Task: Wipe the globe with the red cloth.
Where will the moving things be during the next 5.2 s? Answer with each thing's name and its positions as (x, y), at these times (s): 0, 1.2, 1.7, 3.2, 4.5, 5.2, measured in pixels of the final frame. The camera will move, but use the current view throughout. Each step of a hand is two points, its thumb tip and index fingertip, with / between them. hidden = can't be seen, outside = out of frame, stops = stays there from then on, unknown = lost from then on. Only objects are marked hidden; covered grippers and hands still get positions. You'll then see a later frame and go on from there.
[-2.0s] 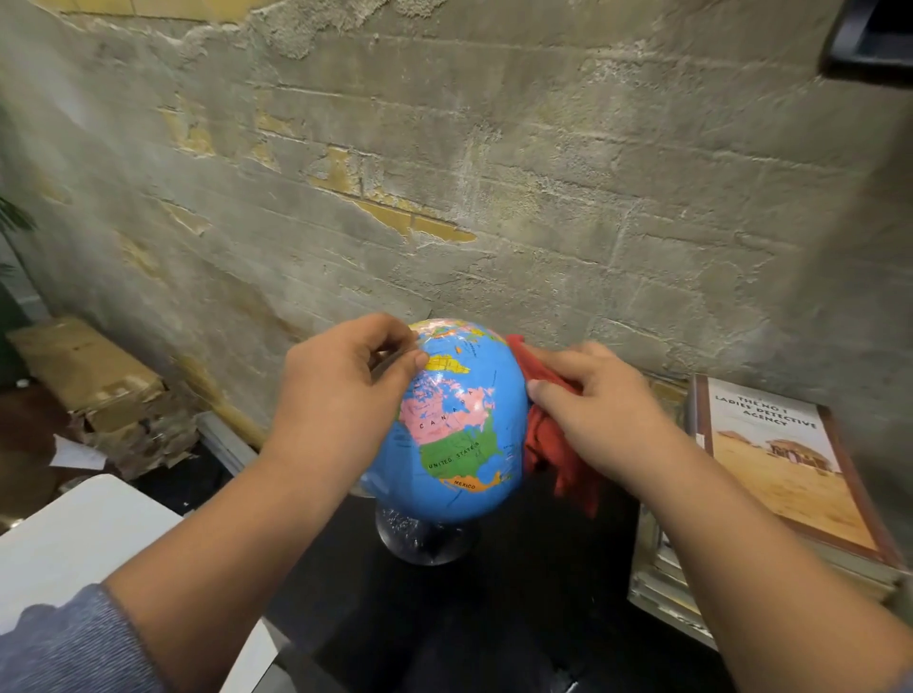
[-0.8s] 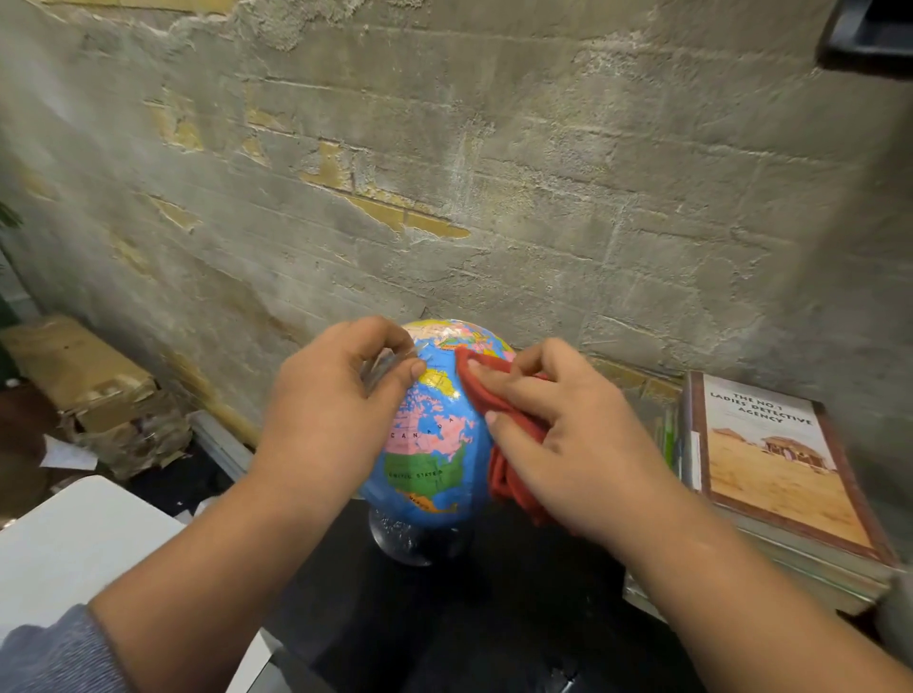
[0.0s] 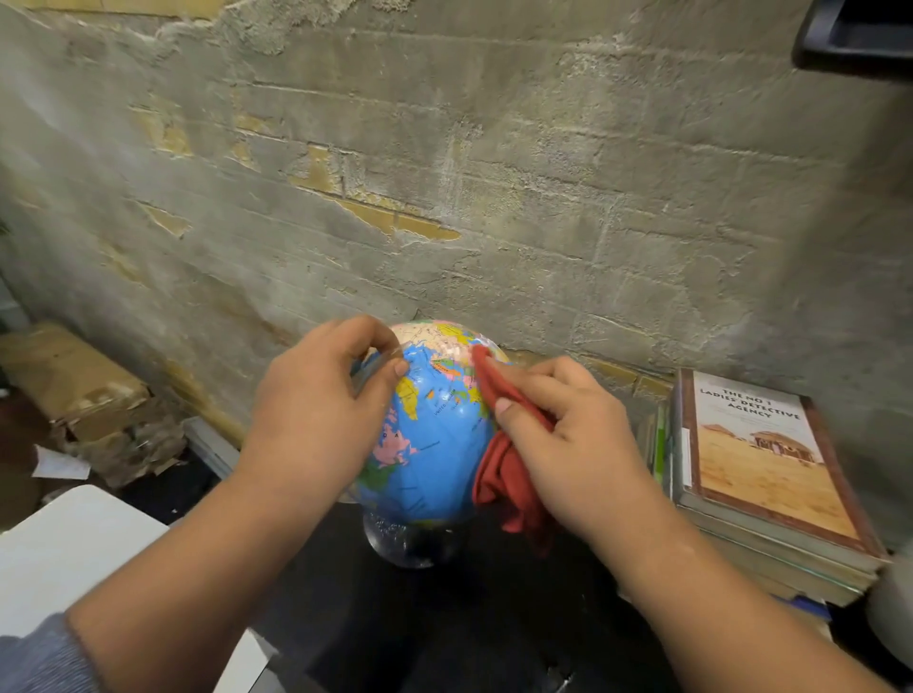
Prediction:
red cloth: (506, 460) (537, 441) (537, 449) (548, 470) (536, 454) (502, 448)
left hand: (399, 361)/(397, 353) (398, 368)/(401, 348) (403, 367)/(406, 347) (400, 377)/(396, 381) (405, 378)/(407, 372) (418, 384)/(425, 383)
right hand: (499, 399)/(479, 359) (515, 378)/(489, 376) (513, 381)/(496, 355) (529, 404)/(503, 386) (512, 388)/(496, 350) (450, 369)/(418, 342)

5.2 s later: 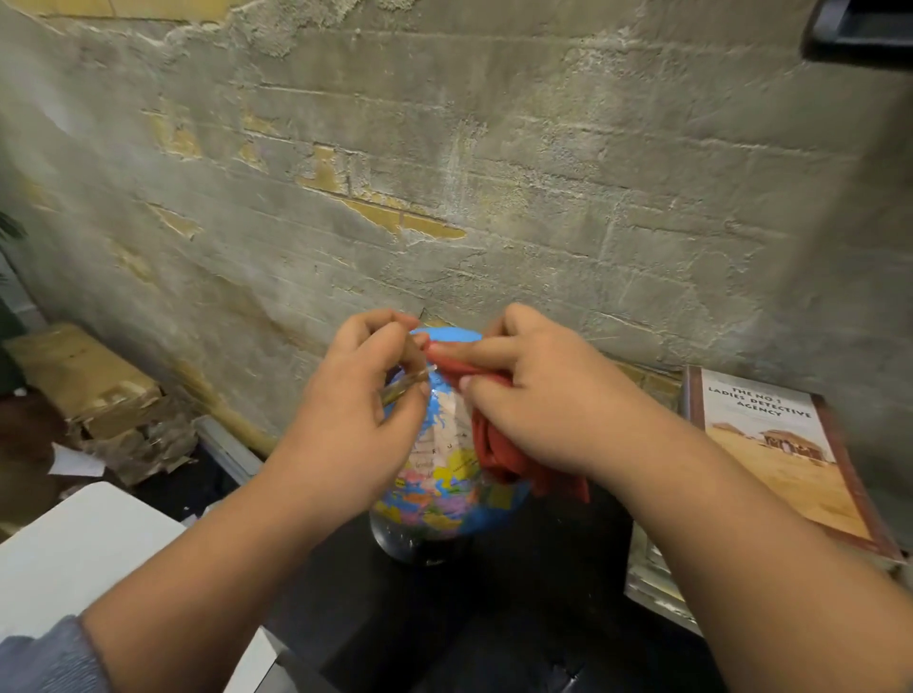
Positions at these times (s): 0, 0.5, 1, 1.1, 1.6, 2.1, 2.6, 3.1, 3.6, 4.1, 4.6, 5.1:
blue desk globe on a stand: (445, 432) (435, 430) (443, 432) (448, 436) (447, 436) (402, 401) (377, 394) (375, 411) (368, 399) (388, 415) (435, 430) (434, 419)
red cloth: (506, 446) (536, 454) (547, 449) (515, 453) (563, 454) (533, 509) (524, 529) (518, 551) (490, 566) (490, 437) (555, 469) (534, 586)
left hand: (422, 382)/(429, 381) (411, 381)/(414, 371) (424, 392)/(426, 384) (424, 396)/(430, 388) (418, 387)/(417, 387) (341, 318)/(340, 320) (306, 312)/(294, 313) (297, 329)/(306, 327) (285, 330)/(291, 324) (320, 340)/(322, 336) (390, 358)/(394, 350) (362, 490)/(368, 464)
right hand: (454, 367)/(422, 340) (508, 376)/(491, 350) (500, 366)/(474, 338) (454, 383)/(419, 355) (532, 391)/(509, 392) (526, 441)/(499, 428) (513, 462)/(493, 446) (489, 485)/(483, 400) (475, 522)/(454, 485) (474, 382)/(468, 350) (535, 398)/(516, 388) (510, 513)/(499, 508)

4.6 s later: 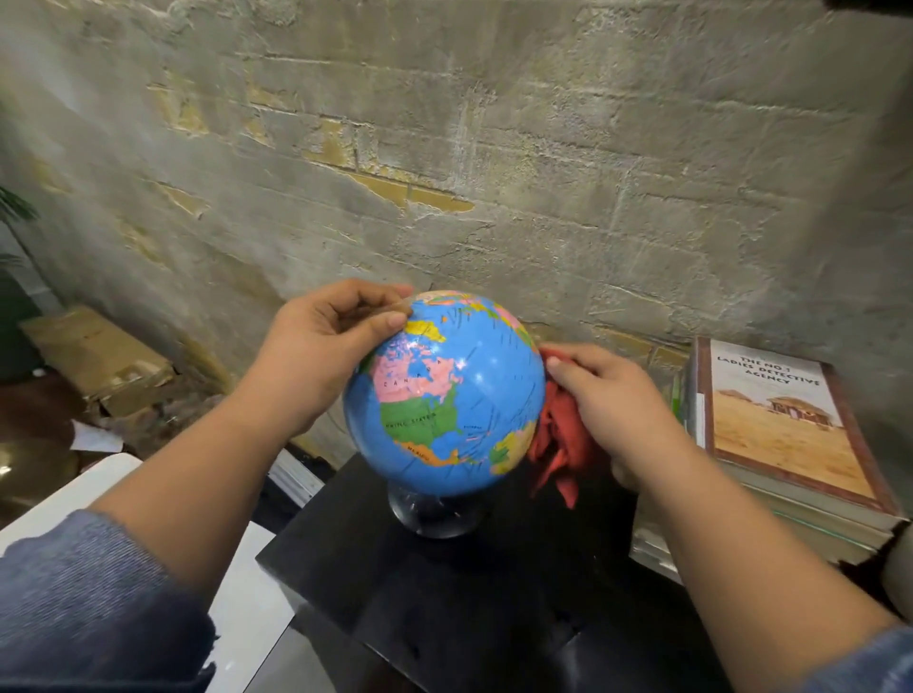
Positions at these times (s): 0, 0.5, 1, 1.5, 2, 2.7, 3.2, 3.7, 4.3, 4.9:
blue desk globe on a stand: (445, 393) (444, 388) (448, 385) (448, 383) (447, 378) (449, 379) (449, 379) (447, 377) (448, 377) (498, 391)
red cloth: (562, 432) (541, 544) (524, 539) (473, 536) (479, 545) (441, 539) (460, 530) (456, 531) (475, 511) (503, 552)
left hand: (401, 322)/(405, 313) (374, 455)/(379, 430) (372, 448)/(373, 456) (368, 447)/(368, 454) (369, 449)/(364, 467) (370, 449)/(367, 462) (370, 446)/(367, 453) (368, 446)/(368, 450) (371, 448)/(367, 457) (473, 513)/(457, 498)
right hand: (543, 363)/(525, 353) (518, 477)/(507, 472) (504, 482)/(494, 463) (463, 506)/(451, 490) (460, 517)/(454, 497) (438, 527)/(420, 503) (461, 522)/(444, 507) (462, 540)/(442, 510) (485, 508)/(466, 496) (488, 521)/(481, 487)

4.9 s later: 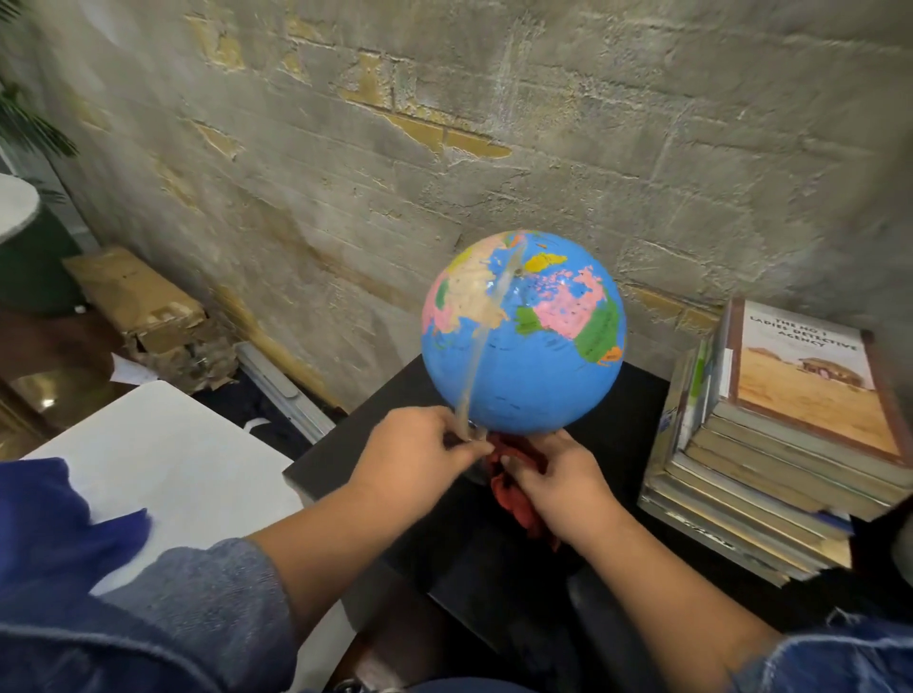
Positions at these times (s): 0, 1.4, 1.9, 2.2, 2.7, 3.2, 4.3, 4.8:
blue desk globe on a stand: (522, 333) (528, 333) (530, 321) (530, 314) (525, 312) (524, 325) (534, 335) (529, 335)
red cloth: (515, 486) (548, 447) (517, 467) (518, 465) (539, 455) (513, 471) (507, 469) (465, 516)
left hand: (490, 444)/(475, 431) (456, 449)/(447, 410) (449, 441)/(447, 412) (450, 440)/(446, 413) (452, 444)/(446, 415) (464, 462)/(447, 413) (461, 458)/(446, 407) (469, 481)/(456, 478)
right hand: (502, 457)/(498, 425) (542, 445)/(538, 433) (514, 470)/(507, 442) (518, 468)/(507, 433) (537, 449)/(531, 430) (512, 480)/(500, 436) (507, 469)/(498, 453) (470, 470)/(454, 468)

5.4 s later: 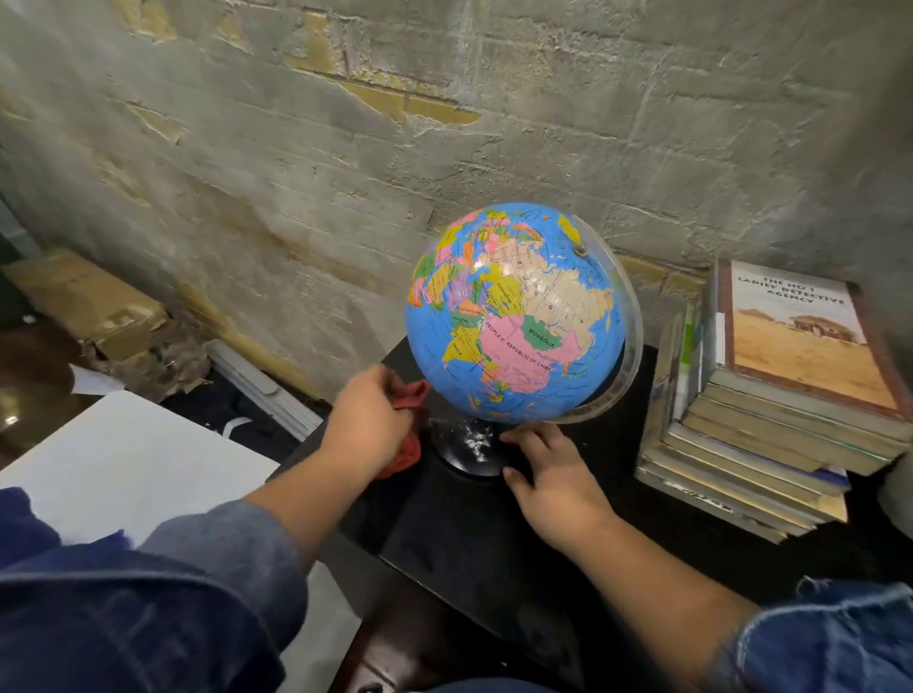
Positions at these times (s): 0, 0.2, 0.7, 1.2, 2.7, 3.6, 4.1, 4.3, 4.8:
blue desk globe on a stand: (516, 314) (520, 316) (529, 308) (525, 293) stops
red cloth: (407, 426) (425, 411) (430, 389) (437, 414) (368, 473) (368, 468) (369, 470) (365, 468) (362, 468)
left hand: (415, 405)/(403, 395) (451, 406)/(438, 390) (430, 407)/(436, 399) (429, 442)/(449, 398) (451, 453)/(482, 409) (452, 456)/(488, 416) (445, 489)/(471, 458) (443, 477)/(462, 435) (454, 452)/(459, 414)

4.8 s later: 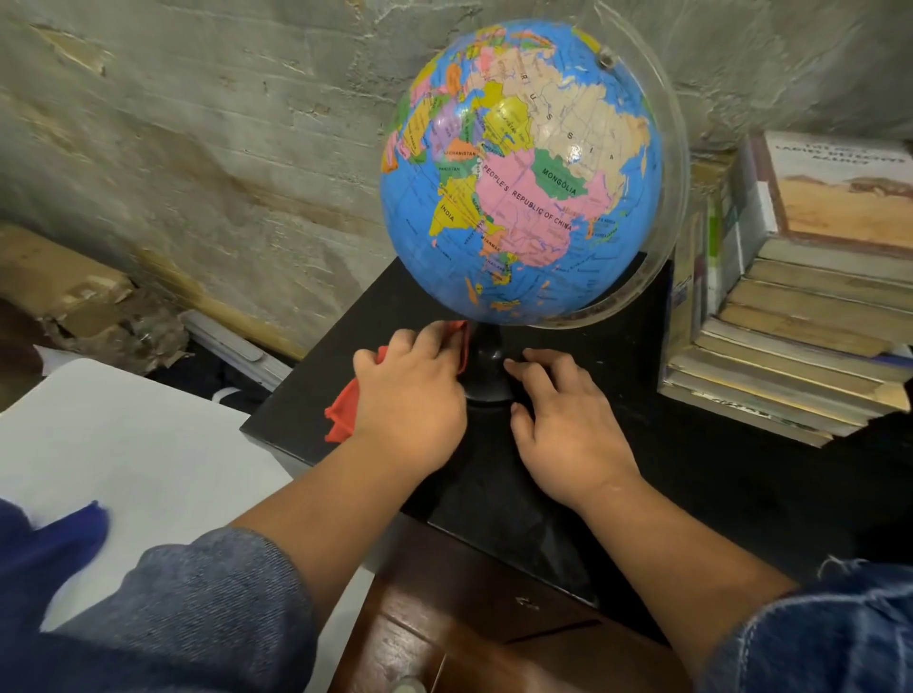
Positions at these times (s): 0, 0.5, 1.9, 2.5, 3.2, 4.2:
blue desk globe on a stand: (524, 174) (525, 178) (509, 171) (505, 169) (519, 189) (512, 93)
red cloth: (349, 404) (360, 422) (388, 329) (497, 462) (530, 393) (611, 421)
left hand: (454, 377)/(456, 338) (470, 415)/(469, 372) (386, 351)/(388, 325) (505, 383)/(528, 377) (468, 380)/(451, 316) (496, 265)/(458, 227)
right hand: (512, 405)/(509, 357) (514, 407)/(508, 361) (549, 403)/(536, 356) (485, 436)/(498, 379) (532, 350)/(533, 378) (625, 350)/(610, 356)

